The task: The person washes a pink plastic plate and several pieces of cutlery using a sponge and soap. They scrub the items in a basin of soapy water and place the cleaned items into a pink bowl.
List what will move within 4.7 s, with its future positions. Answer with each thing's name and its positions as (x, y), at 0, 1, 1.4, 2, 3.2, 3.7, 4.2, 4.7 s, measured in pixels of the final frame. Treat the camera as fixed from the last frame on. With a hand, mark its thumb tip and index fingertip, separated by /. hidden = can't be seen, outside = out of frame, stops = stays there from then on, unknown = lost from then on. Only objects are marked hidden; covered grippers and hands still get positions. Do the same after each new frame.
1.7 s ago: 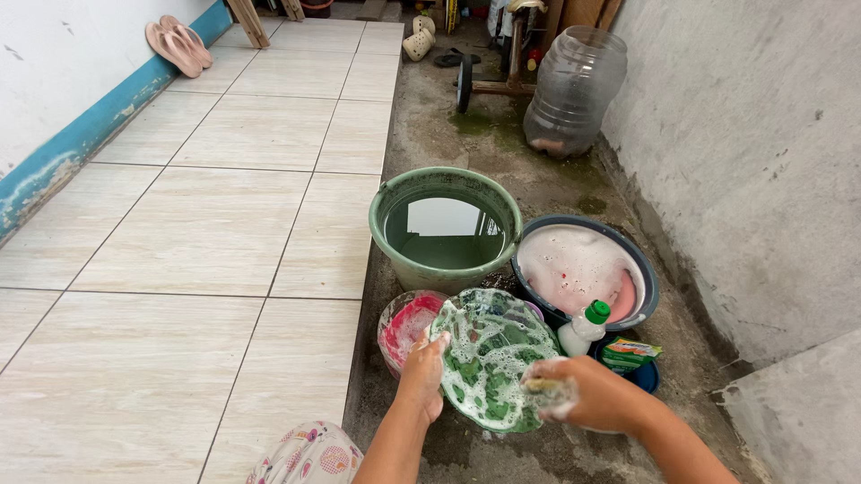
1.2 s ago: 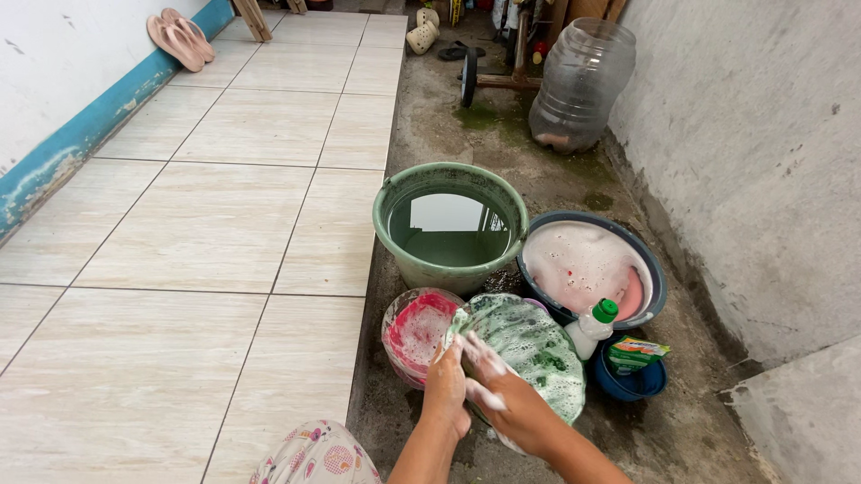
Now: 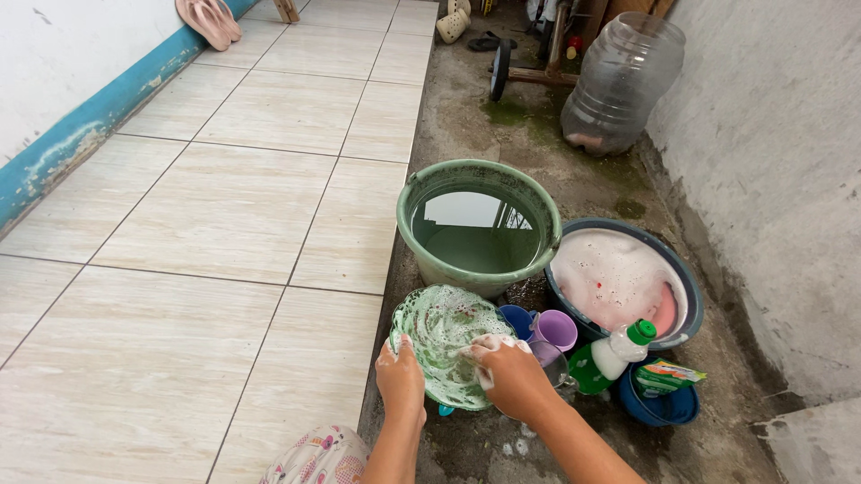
green and yellow sponge: hidden (520, 342) (550, 335) (708, 327) (734, 359) (737, 372) (755, 365) (768, 345)
pink plastic plate: (651, 304) (651, 304) (651, 304) (651, 304) (612, 303) (634, 295) (651, 262) (645, 226)
left hand: (404, 340)/(399, 336) (405, 336)/(390, 337) (435, 318)/(407, 304) (637, 301)/(627, 293) (596, 328)/(592, 328) (640, 310)/(636, 308) (645, 245)/(644, 250) (630, 205)/(634, 205)
right hand: (482, 370)/(465, 354) (512, 318)/(501, 307) (560, 307)/(541, 299) (730, 304)/(705, 294) (758, 342)/(736, 329) (760, 353)/(738, 339) (781, 343)/(757, 331) (805, 340)/(768, 310)

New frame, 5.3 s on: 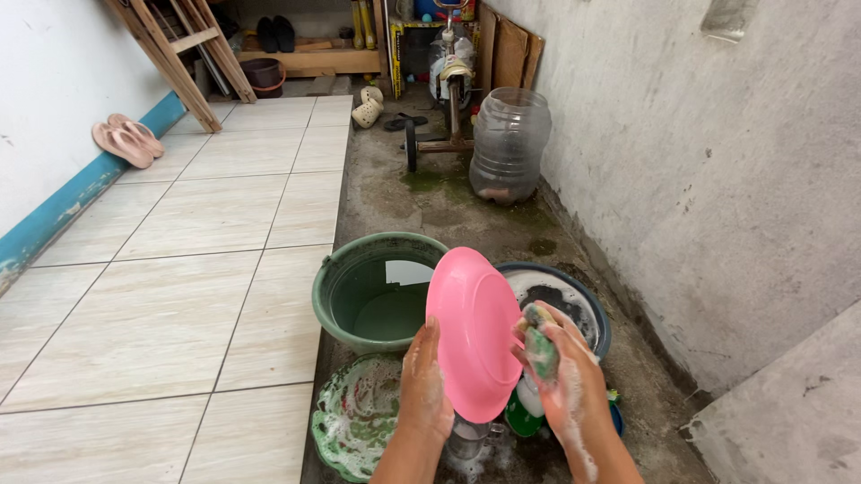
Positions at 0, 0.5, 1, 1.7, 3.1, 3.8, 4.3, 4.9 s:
green and yellow sponge: (540, 347) (469, 340) hidden hidden hidden (528, 431) (419, 469) (435, 443)
pink plastic plate: (475, 333) (461, 404) (467, 428) (470, 447) (459, 475) (464, 480) outside outside
left hand: (430, 322)/(446, 320) (411, 381)/(436, 397) (406, 399)/(422, 392) (404, 424)/(434, 460) (379, 453)/outside (379, 455)/outside (399, 463)/outside (416, 465)/outside
right hand: (550, 326)/(537, 310) (467, 350)/(466, 323) (437, 393)/(427, 373) (461, 352)/(457, 336) (475, 431)/(474, 396) (531, 394)/(513, 393) (417, 464)/(412, 432) (420, 435)/(424, 415)

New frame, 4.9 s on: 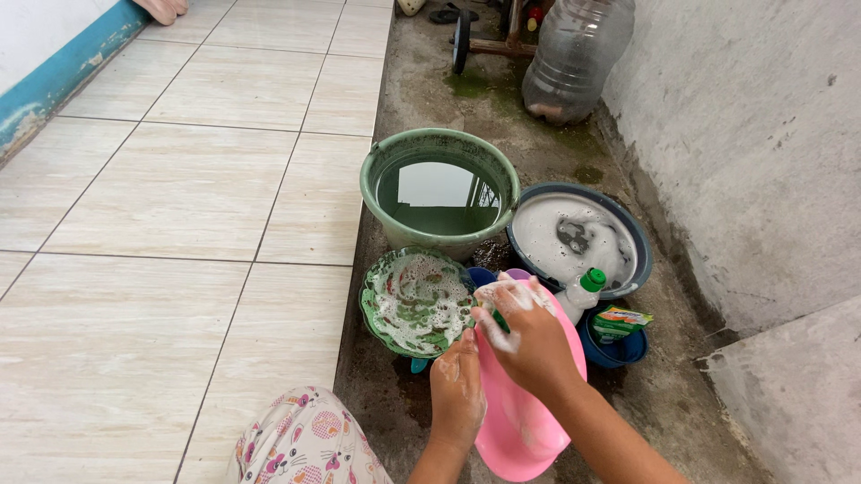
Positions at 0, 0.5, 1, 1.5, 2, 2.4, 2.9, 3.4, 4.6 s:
green and yellow sponge: (492, 316) (480, 317) (505, 313) (525, 310) (511, 297) (509, 248) (432, 262) hidden hidden
pink plastic plate: (527, 380) (525, 370) (538, 365) (516, 380) (522, 370) (480, 312) (441, 311) (456, 315) (518, 367)
left hand: (470, 334)/(494, 358) (464, 337)/(492, 349) (490, 339)/(497, 344) (486, 359)/(499, 320) (494, 324)/(497, 317) (431, 289)/(434, 284) (363, 299)/(381, 307) (385, 303)/(407, 309) (477, 326)/(482, 333)
right hand: (480, 307)/(483, 291) (476, 311)/(478, 287) (556, 258)/(547, 258) (504, 304)/(503, 305) (503, 294)/(502, 273) (505, 249)/(507, 228) (432, 263)/(429, 235) (489, 322)/(486, 298) (473, 294)/(479, 297)

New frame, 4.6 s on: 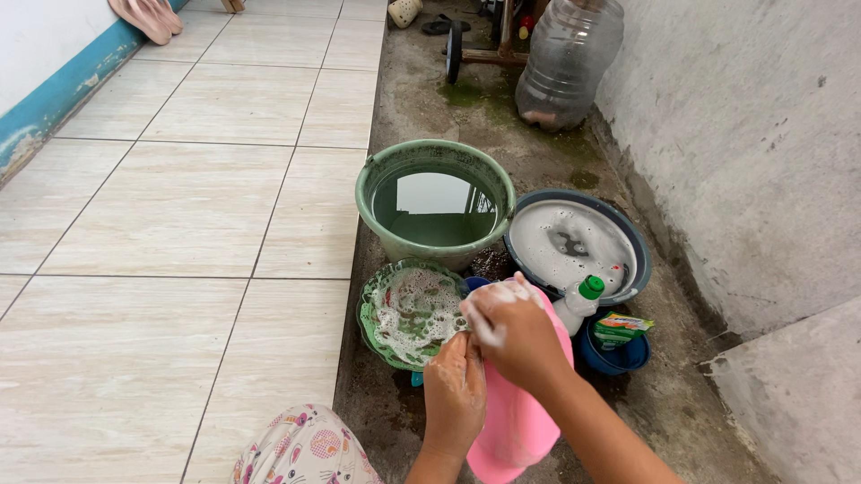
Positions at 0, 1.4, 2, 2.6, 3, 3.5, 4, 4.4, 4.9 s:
green and yellow sponge: hidden hidden hidden (504, 332) (582, 314) (541, 351) (588, 261) (502, 319) (519, 300)
pink plastic plate: (518, 383) (525, 378) (534, 351) (538, 340) (517, 322) (513, 316) (538, 338) (523, 348) (543, 360)
left hand: (475, 342)/(481, 348) (483, 342)/(484, 370) (467, 312)/(492, 330) (464, 296)/(489, 324) (439, 304)/(460, 300) (424, 316)/(452, 308) (451, 305)/(468, 309) (449, 306)/(483, 325) (475, 315)/(480, 364)
right hand: (471, 309)/(477, 311) (495, 284)/(509, 284) (485, 319)/(493, 312) (496, 321)/(508, 313) (565, 303)/(574, 297) (535, 347)/(536, 321) (573, 248)/(569, 244) (486, 335)/(480, 305) (560, 263)/(549, 261)

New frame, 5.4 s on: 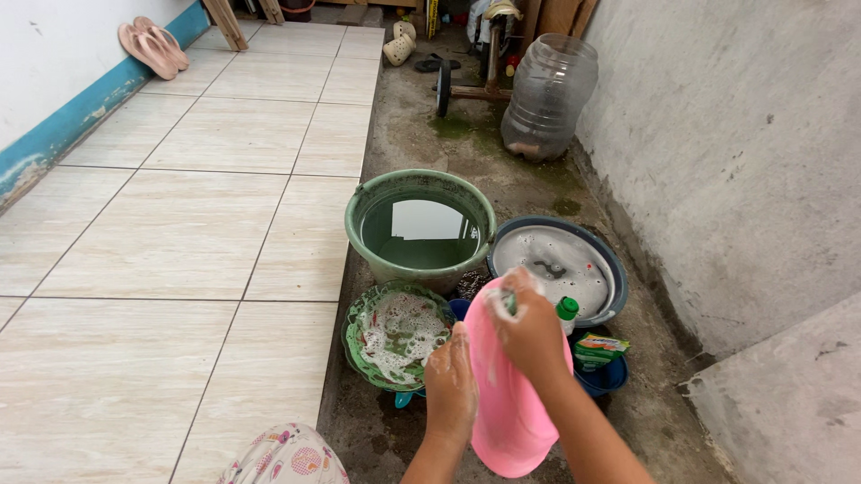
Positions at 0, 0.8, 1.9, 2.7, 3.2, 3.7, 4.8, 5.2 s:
green and yellow sponge: (507, 301) (582, 327) (557, 288) (518, 288) (491, 288) (476, 383) (570, 328) (568, 325)
pink plastic plate: (517, 378) (496, 342) (517, 376) (495, 374) (479, 362) (470, 349) stops
left hand: (457, 326)/(472, 369) (403, 326)/(429, 319) (443, 326)/(448, 373) (416, 335)/(433, 379) (422, 329)/(431, 366) (384, 323)/(416, 320) (371, 344)/(392, 334) (370, 340)/(403, 329)
right hand: (494, 293)/(503, 292) (567, 314)/(565, 320) (534, 281)/(544, 290) (508, 272)/(511, 283) (477, 280)/(486, 278) (457, 384)/(466, 364) (558, 321)/(551, 319) (551, 317)/(556, 309)

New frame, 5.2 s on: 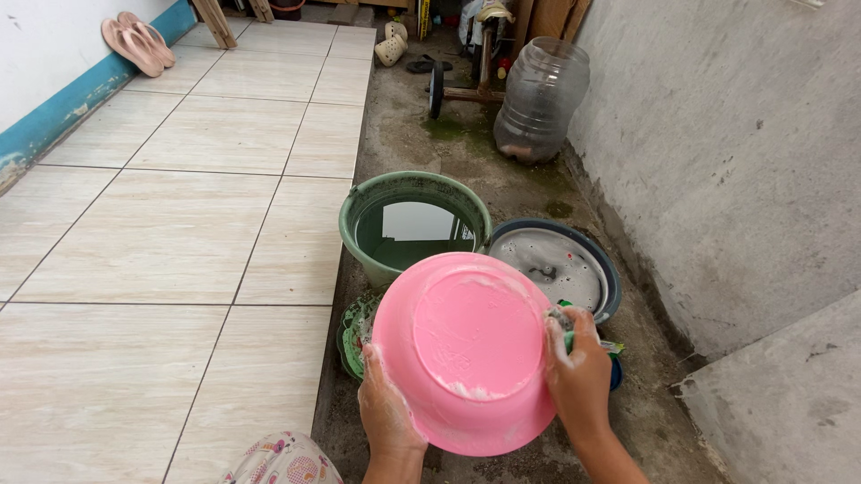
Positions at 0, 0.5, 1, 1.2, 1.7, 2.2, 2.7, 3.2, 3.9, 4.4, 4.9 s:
green and yellow sponge: (565, 332) (508, 325) (446, 370) (472, 328) (474, 340) (477, 351) (480, 364) (557, 354) (462, 348) (564, 345) (655, 324)
pink plastic plate: (465, 352) (482, 366) (500, 382) (506, 388) (503, 394) (487, 382) (489, 361) (481, 357) (502, 376) (490, 364) (534, 348)
left hand: (365, 349)/(398, 337) (395, 342)/(431, 345) (409, 343)/(441, 355) (423, 343)/(438, 385) (421, 358)/(442, 356) (390, 356)/(428, 360) (396, 340)/(434, 336) (384, 347)/(410, 339) (424, 329)/(463, 344) (398, 339)/(426, 329) (439, 334)/(445, 354)
right hand: (548, 324)/(553, 316) (493, 318)/(507, 295) (439, 375)/(446, 361) (456, 324)/(463, 319) (442, 359)/(452, 337) (541, 311)/(538, 316) (469, 361)/(481, 344) (541, 346)/(544, 338) (455, 348)/(468, 312) (549, 341)/(549, 328) (635, 301)/(625, 307)

